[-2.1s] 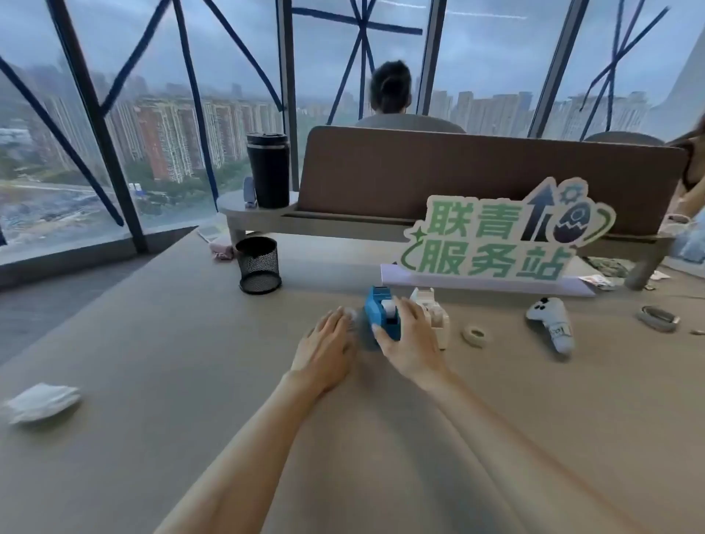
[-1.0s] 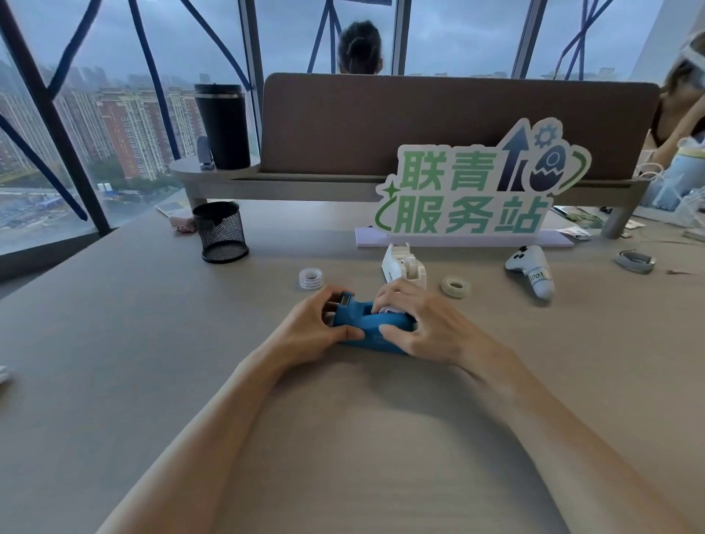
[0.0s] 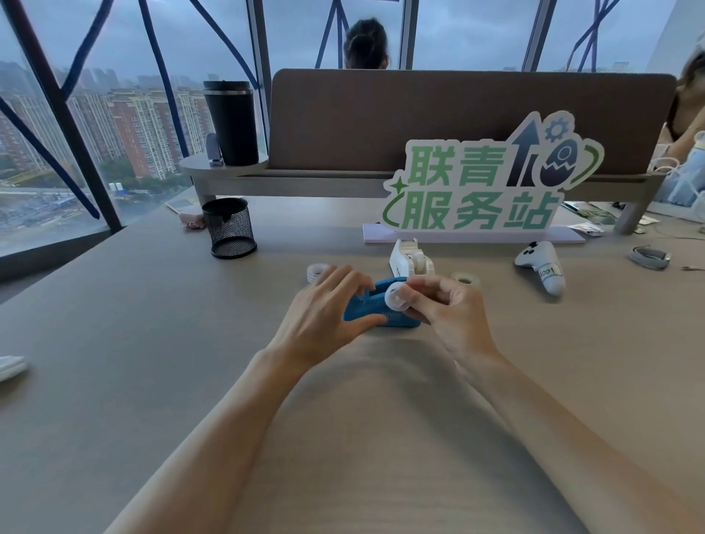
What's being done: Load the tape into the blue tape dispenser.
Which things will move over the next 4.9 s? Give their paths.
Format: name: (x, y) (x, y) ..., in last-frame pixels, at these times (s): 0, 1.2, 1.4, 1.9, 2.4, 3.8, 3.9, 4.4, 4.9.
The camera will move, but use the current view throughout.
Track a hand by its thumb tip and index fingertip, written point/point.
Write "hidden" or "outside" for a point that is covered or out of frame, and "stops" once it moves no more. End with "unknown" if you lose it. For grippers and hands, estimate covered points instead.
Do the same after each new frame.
thin white tape ring: (398, 296) (390, 331) stops
clear tape roll: (317, 272) (317, 272) (317, 272) (321, 282) (358, 259) (393, 286) (397, 278) (394, 279) (389, 284)
small white spool: (397, 296) (380, 301) (388, 294) (381, 303) (391, 281) (393, 287) (396, 280) (394, 281) (389, 285)
left hand: (382, 315)/(368, 288) (375, 309)/(372, 293) (356, 293)/(363, 281) (320, 294)/(316, 278) (350, 260)/(356, 263) (363, 284)/(376, 281) (370, 278)/(380, 276) (376, 276)/(376, 273) (373, 278)/(369, 270)
right hand: (401, 288)/(404, 281) (381, 299)/(383, 288) (388, 291)/(391, 284) (381, 300)/(382, 299) (392, 287)/(395, 271) (392, 291)/(399, 270) (396, 280)/(396, 265) (406, 283)/(394, 264) (404, 283)/(395, 274)

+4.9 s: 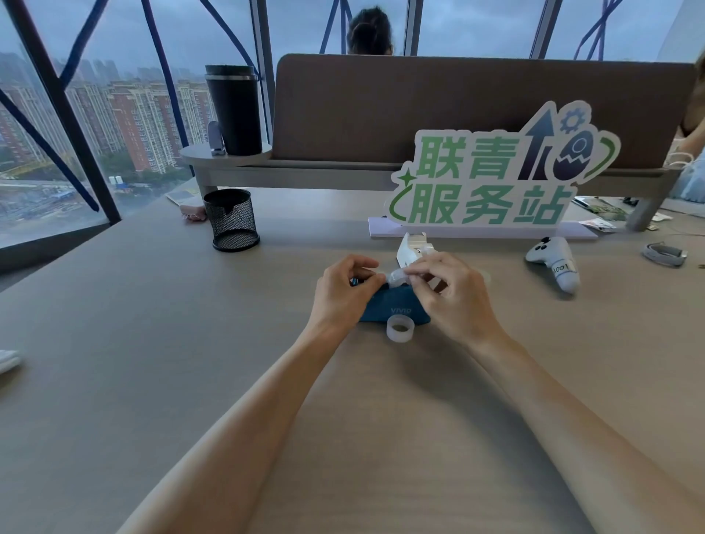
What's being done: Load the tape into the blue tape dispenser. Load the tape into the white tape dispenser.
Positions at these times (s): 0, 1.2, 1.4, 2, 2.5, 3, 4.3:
blue tape dispenser: (392, 304) (385, 296) (386, 298) (369, 286) (377, 269) (397, 261) (397, 261)
white tape dispenser: (414, 249) (414, 249) (414, 249) (414, 249) (414, 249) (426, 255) (439, 328)
thin white tape ring: (400, 328) (400, 328) (400, 328) (400, 328) (400, 328) (367, 311) (334, 279)
clear tape roll: (399, 279) (401, 277) (401, 278) (383, 266) (375, 257) (380, 255) (380, 255)
left hand: (382, 272)/(378, 264) (333, 285)/(338, 274) (344, 291)/(347, 283) (345, 295)/(342, 273) (369, 290)/(356, 261) (377, 313)/(369, 313) (417, 336)/(405, 295)
right hand: (414, 278)/(405, 268) (411, 288)/(408, 267) (404, 296)/(406, 261) (372, 279)/(399, 273) (374, 275)/(381, 253) (408, 274)/(433, 245) (440, 298)/(429, 291)

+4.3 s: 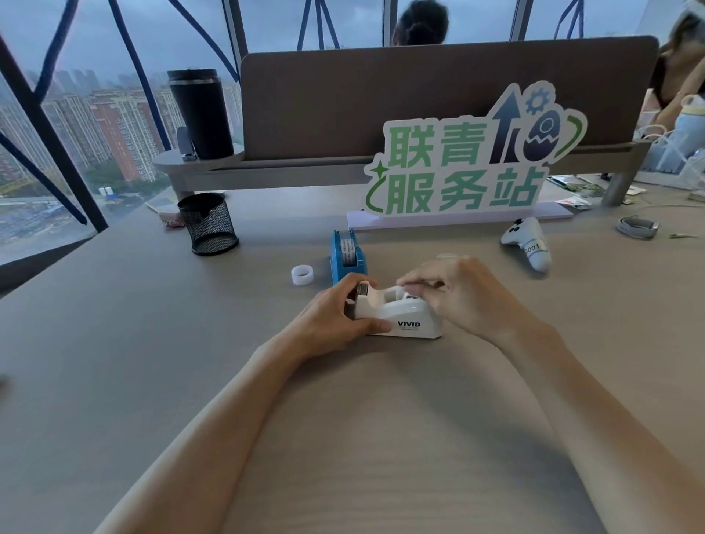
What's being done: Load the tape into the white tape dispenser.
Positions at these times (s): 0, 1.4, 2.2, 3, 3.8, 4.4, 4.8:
white tape dispenser: (398, 315) (389, 303) stops
yellowish tape roll: (449, 264) (449, 264) (453, 254) (387, 267) (393, 270) stops
white tape roll: (409, 293) (421, 328) stops
small cream spool: hidden (379, 290) (377, 284) (381, 275) (392, 271) stops
left hand: (389, 325)/(376, 285) (391, 299)/(384, 280) (391, 287)/(388, 269) (394, 284)/(378, 274) (392, 273)/(394, 276) (388, 272)/(394, 278) (383, 264)/(402, 278)
right hand: (407, 286)/(397, 280) (420, 318)/(421, 318) (451, 250)/(450, 251) (397, 271)/(395, 267) (402, 270)/(400, 255) (401, 271)/(398, 254) (401, 279)/(387, 246)

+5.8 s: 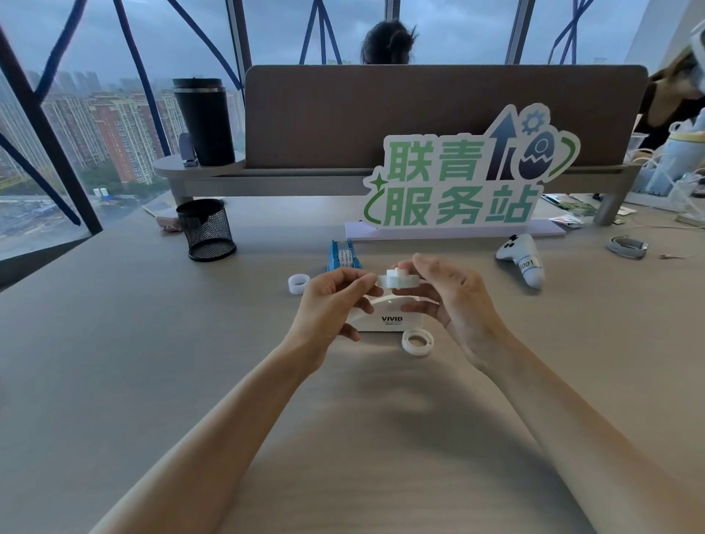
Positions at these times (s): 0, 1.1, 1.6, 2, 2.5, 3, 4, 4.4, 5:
yellowish tape roll: (401, 281) (391, 282) (394, 279) (388, 279) (389, 284) stops
left hand: (372, 276)/(376, 284) (368, 280)/(363, 273) (374, 278)/(366, 274) (372, 276)/(362, 273) (371, 281)/(362, 274) (366, 277)/(359, 270) (314, 288)/(311, 277) (324, 301)/(322, 290) (338, 313)/(339, 305)
right hand: (414, 263)/(397, 272) (408, 291)/(392, 270) (409, 286)/(395, 268) (408, 285)/(393, 266) (408, 289)/(390, 271) (396, 299)/(390, 272) (393, 302)/(400, 264) (393, 300)/(399, 262) (389, 316)/(397, 271)

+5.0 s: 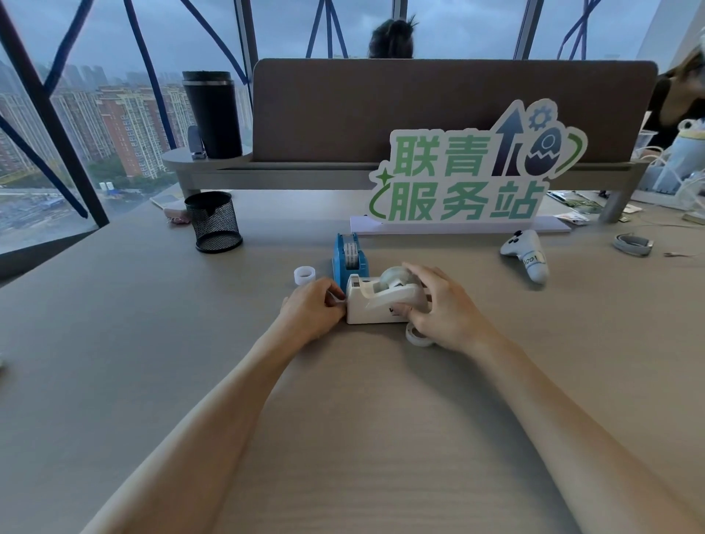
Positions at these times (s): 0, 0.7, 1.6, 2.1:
white tape dispenser: (383, 302) (419, 288) (406, 262) (406, 262)
yellowish tape roll: (397, 279) (430, 275) (409, 252) (409, 252)
white tape roll: (419, 336) (419, 336) (419, 336) (448, 279)
right hand: (393, 308)/(402, 264) (421, 307)/(440, 278) (412, 348)/(407, 289) (438, 280)/(448, 262)

